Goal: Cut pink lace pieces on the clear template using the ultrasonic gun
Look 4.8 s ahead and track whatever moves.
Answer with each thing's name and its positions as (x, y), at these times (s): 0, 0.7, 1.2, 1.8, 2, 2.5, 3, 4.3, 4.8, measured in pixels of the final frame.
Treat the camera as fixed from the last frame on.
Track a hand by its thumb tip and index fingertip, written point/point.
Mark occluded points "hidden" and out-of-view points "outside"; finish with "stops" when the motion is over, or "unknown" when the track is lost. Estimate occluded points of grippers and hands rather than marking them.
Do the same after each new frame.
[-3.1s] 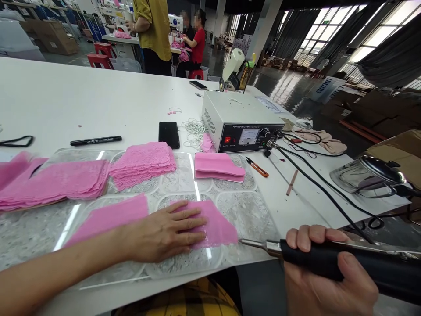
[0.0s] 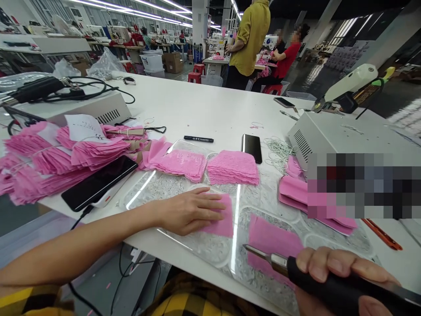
black ultrasonic gun with metal tip: (368, 295) (333, 271) (334, 267) (326, 261) (327, 261) (324, 258) (323, 254) (331, 256) (289, 244)
left hand: (211, 224)/(226, 222) (206, 231)/(221, 218) (207, 235)/(221, 213) (207, 238)/(220, 210) (207, 238)/(220, 210) (208, 238)/(220, 209) (208, 238)/(219, 210) (207, 234)/(220, 209) (172, 218)/(188, 220)
right hand: (359, 286)/(349, 271) (324, 261)/(322, 248) (320, 255)/(319, 241) (311, 252)/(313, 238) (316, 256)/(316, 241) (311, 252)/(316, 241) (310, 250)/(317, 242) (311, 245)/(316, 238) unknown

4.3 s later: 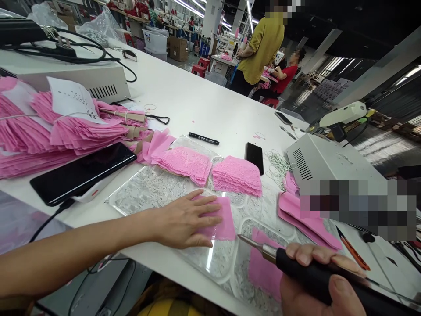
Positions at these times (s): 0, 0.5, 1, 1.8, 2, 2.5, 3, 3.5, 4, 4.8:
black ultrasonic gun with metal tip: (353, 290) (314, 273) (278, 258) (233, 257) (232, 256) (244, 245) (229, 238) (272, 217) (266, 202) (264, 200)
left hand: (212, 247)/(224, 219) (172, 225)/(190, 227) (149, 225)/(178, 227) (149, 227)/(175, 232) (150, 228)/(176, 233) (141, 233)/(165, 238) (149, 237)/(167, 235) (154, 237)/(176, 233) (185, 246)/(194, 228) (185, 244)/(193, 226)

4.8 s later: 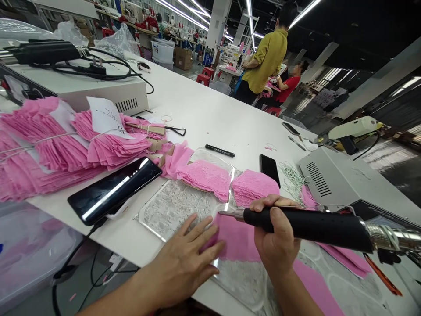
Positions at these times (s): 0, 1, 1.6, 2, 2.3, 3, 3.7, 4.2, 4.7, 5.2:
black ultrasonic gun with metal tip: (312, 226) (365, 234) (367, 239) (358, 233) (380, 246) (371, 244) (390, 259) (363, 233) (340, 223) (338, 222)
left hand: (220, 266)/(225, 245) (211, 255)/(226, 242) (210, 254)/(225, 242) (212, 255)/(225, 242) (212, 253)/(226, 242) (216, 256)/(227, 243) (210, 253)/(225, 242) (206, 255)/(220, 245) (207, 258)/(220, 245) (206, 259)/(220, 244)
right hand: (269, 206)/(274, 208) (325, 216)/(325, 211) (321, 215)/(324, 211) (314, 211)/(318, 212) (333, 223)/(333, 220) (330, 223)/(329, 221) (337, 235)/(333, 233) (318, 214)/(319, 210) (300, 206)/(300, 204) (299, 206)/(299, 206)

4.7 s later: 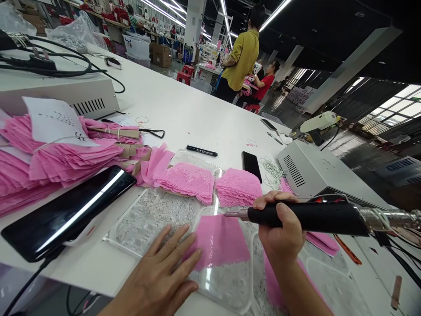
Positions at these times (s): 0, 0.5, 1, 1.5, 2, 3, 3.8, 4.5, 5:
black ultrasonic gun with metal tip: (312, 218) (311, 217) (297, 220) (296, 223) (282, 230) (277, 237) (388, 270) outside outside
left hand: (191, 272)/(204, 254) (190, 273)/(204, 253) (191, 277)/(202, 256) (193, 288)/(202, 266) (194, 294)/(199, 265) (177, 295)/(192, 279) (162, 280)/(181, 272) (273, 256)/(288, 250) (258, 244)/(283, 236)
right hand: (277, 204)/(278, 202) (277, 204)/(277, 204) (266, 207)/(265, 205) (266, 211)/(265, 209) (253, 218)/(253, 214) (251, 227)/(250, 221) (337, 247)/(325, 236) outside unknown

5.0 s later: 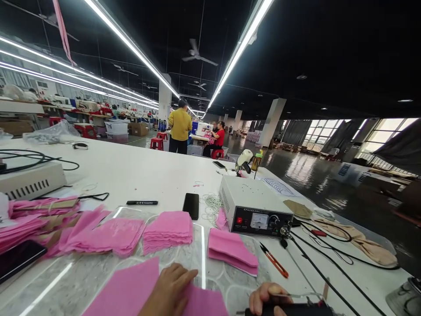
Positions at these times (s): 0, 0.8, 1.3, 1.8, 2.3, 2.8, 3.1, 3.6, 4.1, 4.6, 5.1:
black ultrasonic gun with metal tip: (291, 307) outside outside (311, 313) (300, 305) (287, 299) (286, 298) (241, 276) (230, 268) (229, 272) (228, 273)
left hand: (181, 294)/(199, 273) (179, 280)/(187, 268) outside outside/(198, 315) outside outside outside outside outside outside outside

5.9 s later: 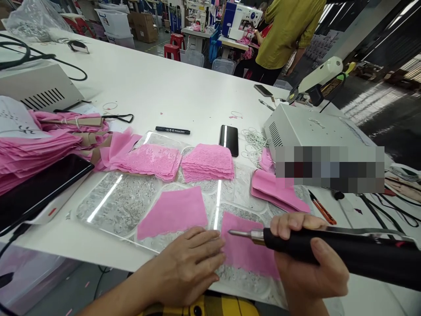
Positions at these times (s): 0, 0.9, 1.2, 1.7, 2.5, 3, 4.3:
black ultrasonic gun with metal tip: (345, 252) (389, 266) (389, 268) outside outside outside outside
left hand: (219, 273)/(229, 259) (214, 268)/(230, 247) (214, 266)/(230, 246) (212, 260)/(231, 245) (215, 261)/(231, 245) (214, 259)/(232, 247) (214, 264)/(234, 252)
right hand: (313, 240)/(304, 232) (332, 235)/(333, 232) (335, 240)/(336, 234) (365, 254)/(364, 250) (374, 262)/(372, 258) (420, 303)/(407, 290) outside

